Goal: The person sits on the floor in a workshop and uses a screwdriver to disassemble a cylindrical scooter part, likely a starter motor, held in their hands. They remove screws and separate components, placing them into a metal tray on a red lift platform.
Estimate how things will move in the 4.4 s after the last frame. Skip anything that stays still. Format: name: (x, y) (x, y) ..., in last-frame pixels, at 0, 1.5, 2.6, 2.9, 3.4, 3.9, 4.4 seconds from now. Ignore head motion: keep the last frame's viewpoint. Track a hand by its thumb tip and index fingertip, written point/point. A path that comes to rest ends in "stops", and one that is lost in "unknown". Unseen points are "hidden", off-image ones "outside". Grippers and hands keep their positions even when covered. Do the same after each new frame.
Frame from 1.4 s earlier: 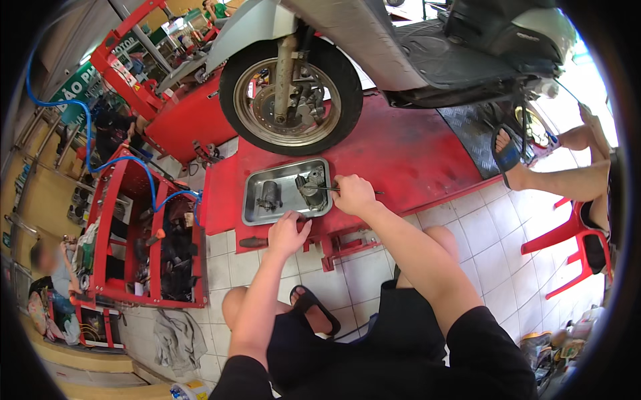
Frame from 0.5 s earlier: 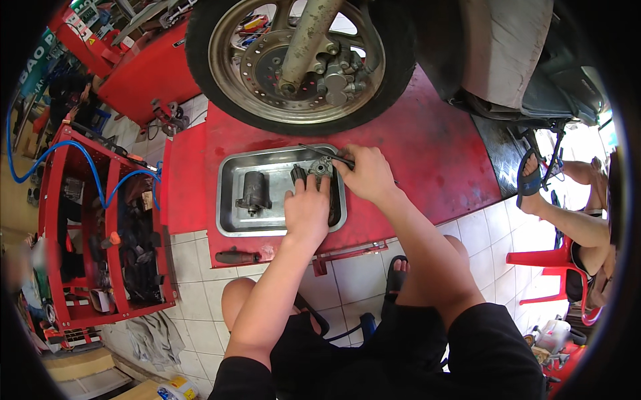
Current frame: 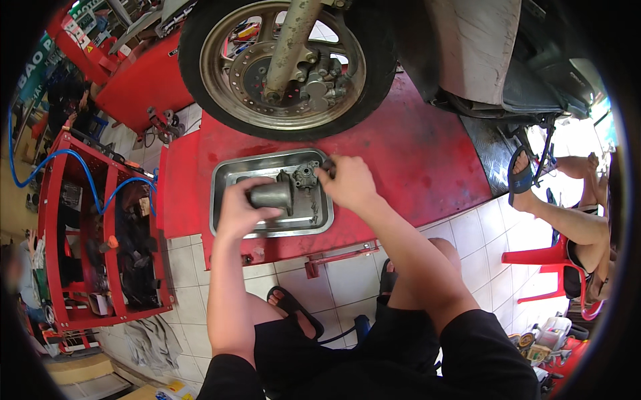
long black screwdriver shaft: (332, 170) (372, 180) (339, 264) (328, 271) (314, 270) (312, 265) (330, 275)
cylindrical starter motor housing: (270, 195) (278, 211) (318, 245) (306, 245) (299, 247) (297, 242) (304, 253)
left hand: (279, 215)/(273, 184) (299, 212)/(281, 199) (333, 247)/(323, 228) (320, 247)/(313, 227) (314, 246)/(305, 231) (316, 248)/(306, 229) (320, 256)/(315, 240)
right hand: (321, 171)/(330, 170) (365, 181)/(373, 184) (325, 249)/(338, 247) (314, 257)/(326, 253) (311, 259)/(320, 248) (303, 251)/(320, 249) (312, 262)/(330, 261)

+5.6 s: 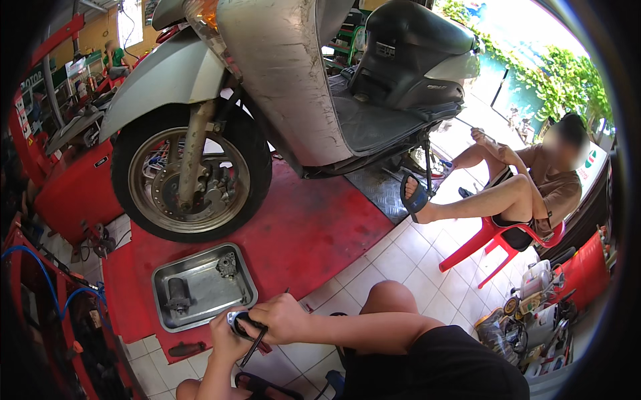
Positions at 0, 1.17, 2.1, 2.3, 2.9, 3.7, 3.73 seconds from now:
long black screwdriver shaft: (262, 333) (258, 324) (234, 273) (223, 267) (266, 255) (297, 261) (295, 260)
cylindrical starter motor housing: (240, 324) (243, 317) (180, 298) (168, 296) (198, 302) (256, 313) (256, 313)
starter motor end cap: (227, 265) (227, 265) hidden hidden (237, 273) (280, 278) (278, 278)
left hand: (258, 324)/(246, 313) (256, 321)/(246, 310) (196, 294)/(184, 289) (182, 293)/(171, 286) (213, 306)/(195, 297) (275, 325)/(247, 294) (276, 326)/(248, 295)
right hand: (245, 325)/(253, 320) (244, 316)/(252, 315) (243, 271)/(235, 262) (232, 268)/(223, 262) (240, 291)/(236, 246) (283, 268)/(271, 266) (283, 267)/(271, 267)

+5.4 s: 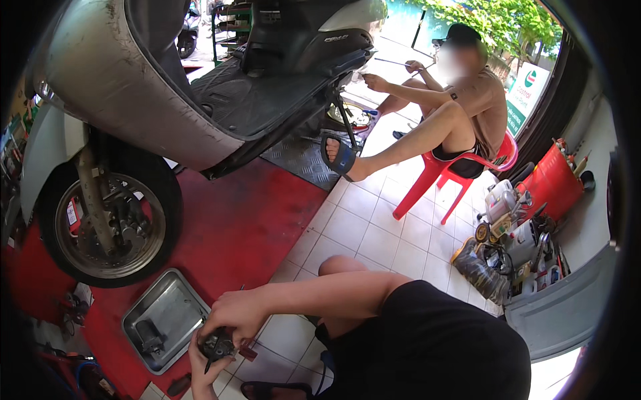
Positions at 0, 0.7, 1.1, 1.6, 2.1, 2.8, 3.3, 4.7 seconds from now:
long black screwdriver shaft: (236, 318) (202, 328) (224, 328) (235, 328) (229, 307) (229, 311) (221, 313) (217, 316)
cylindrical starter motor housing: (211, 351) (201, 340) (219, 343) (226, 345) (228, 340) (226, 340) (224, 339) (220, 342)
starter motor end cap: (217, 343) (205, 333) (222, 334) (230, 336) (232, 329) (228, 330) (225, 329) (223, 332)
left hand: (232, 358)/(206, 328) (226, 342)/(194, 331) (236, 346)/(204, 326) (243, 349)/(213, 327) (243, 345)/(212, 323) (240, 345)/(209, 326) (238, 343)/(205, 327) (234, 341)/(202, 329)
right hand: (242, 348)/(206, 340) (212, 350)/(218, 320) (242, 346)/(209, 323) (252, 345)/(214, 327) (247, 340)/(228, 313) (239, 344)/(226, 318) (224, 339)/(226, 313) (226, 346)/(216, 317)

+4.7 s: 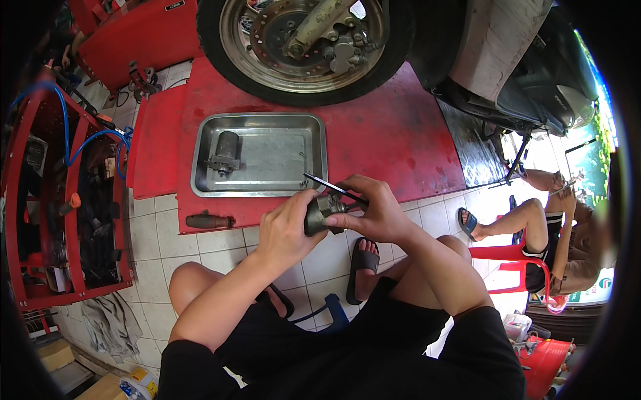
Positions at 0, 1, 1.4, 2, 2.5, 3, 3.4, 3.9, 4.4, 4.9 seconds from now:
long black screwdriver shaft: (346, 193) (348, 178) (308, 172) (309, 170) (337, 155) (351, 160) (363, 158) (356, 165) (340, 157) (339, 152)
cylindrical starter motor housing: (316, 217) (232, 156) (216, 148) (236, 149) (255, 160) (262, 175) (283, 180) (289, 184) (271, 185) (298, 183)
starter motor end cap: (333, 211) (238, 139) (217, 130) (227, 124) (251, 131) (259, 147) (277, 151) (283, 159) (263, 161) (291, 158)
small screw: hidden hidden hidden hidden hidden (326, 165) (336, 174) hidden hidden hidden
left hand: (323, 228)/(316, 192) (258, 152)/(227, 140) (238, 139)/(202, 132) (245, 130)/(232, 128) (231, 129)/(265, 137) (236, 146)/(270, 149) (249, 152)/(288, 149) (255, 162)/(286, 153) (243, 162)/(270, 154) (274, 158)/(298, 151)
right hand: (328, 227)/(337, 193) (337, 180)/(343, 175) (315, 180)/(311, 171) (310, 178)/(310, 171) (339, 167)/(338, 158) (336, 168)/(331, 161) (335, 179)/(339, 172) (335, 180)/(340, 170) (323, 183)/(326, 169) (325, 173)/(333, 161)

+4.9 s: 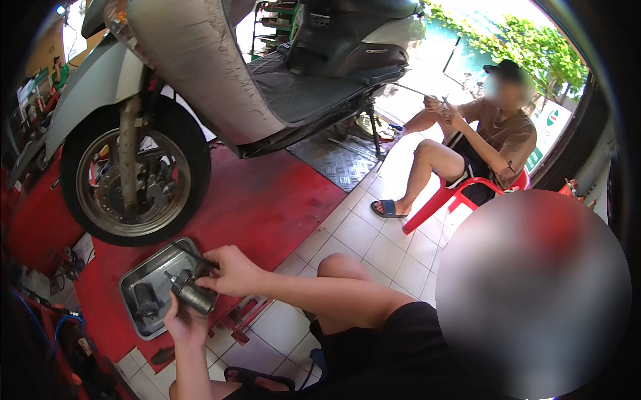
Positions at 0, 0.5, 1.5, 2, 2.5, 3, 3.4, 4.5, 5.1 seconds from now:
long black screwdriver shaft: (205, 261) (217, 252) (210, 272) (227, 262) (224, 290) (223, 316) (224, 314) (238, 322) (226, 289)
cylindrical starter motor housing: (197, 297) (199, 289) (219, 301) (223, 315) (220, 324) (231, 328) (233, 328) (232, 334) (226, 327)
starter motor end cap: (181, 283) (180, 278) (198, 289) (201, 302) (203, 304) (210, 311) stops
small screw: hidden (209, 275) (214, 287) (217, 293) hidden hidden hidden hidden hidden
left hand: (169, 290)/(184, 274) (166, 284)/(190, 269) (181, 295)/(208, 278) (191, 324)/(209, 284) (175, 312)/(210, 286) (197, 321)/(219, 288) (205, 318)/(222, 288) (199, 323)/(227, 296) (193, 313)/(217, 291)
right hand: (203, 283)/(206, 269) (214, 279)/(216, 273) (210, 292)/(207, 281) (222, 298)/(221, 288) (219, 299)/(211, 289) (223, 314)/(215, 307) (226, 314)/(215, 306) (222, 328)/(213, 314) (215, 303)/(209, 287)

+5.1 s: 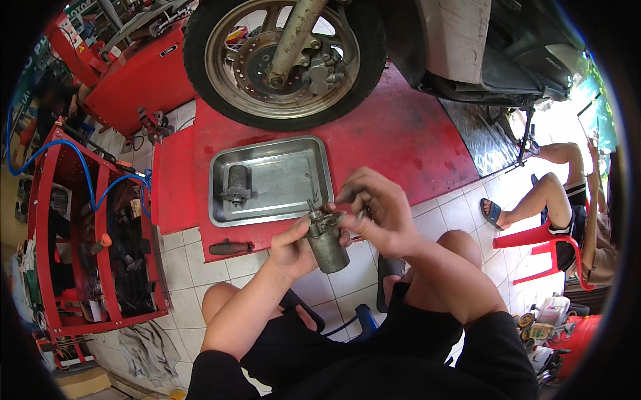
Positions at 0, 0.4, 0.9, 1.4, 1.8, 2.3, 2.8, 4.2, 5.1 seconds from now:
long black screwdriver shaft: (363, 210) (388, 171) (400, 197) (395, 209) (393, 195) (389, 181) (379, 181) (360, 191) (395, 156)
cylindrical starter motor housing: (327, 250) (318, 242) (324, 246) (324, 245) (325, 243) (328, 244) (320, 243) (304, 237) (263, 205)
starter motor end cap: (320, 222) (312, 215) (319, 220) (317, 219) (320, 217) (322, 220) (312, 219) (297, 215) (247, 182)
left hand: (300, 221)/(335, 206) (285, 206)/(328, 200) (299, 213)/(332, 201) (302, 209)/(329, 202) (305, 206)/(328, 203) (306, 206)/(330, 205) (297, 206)/(321, 204) (285, 200)/(310, 202) (230, 177)/(260, 176)
right hand: (343, 221)/(342, 201) (378, 186)/(377, 175) (381, 205)/(383, 200) (372, 219)/(378, 207) (363, 206)/(358, 191) (369, 192)/(366, 164) (359, 188)/(360, 180) (345, 207)/(334, 203) (377, 157)/(370, 162)

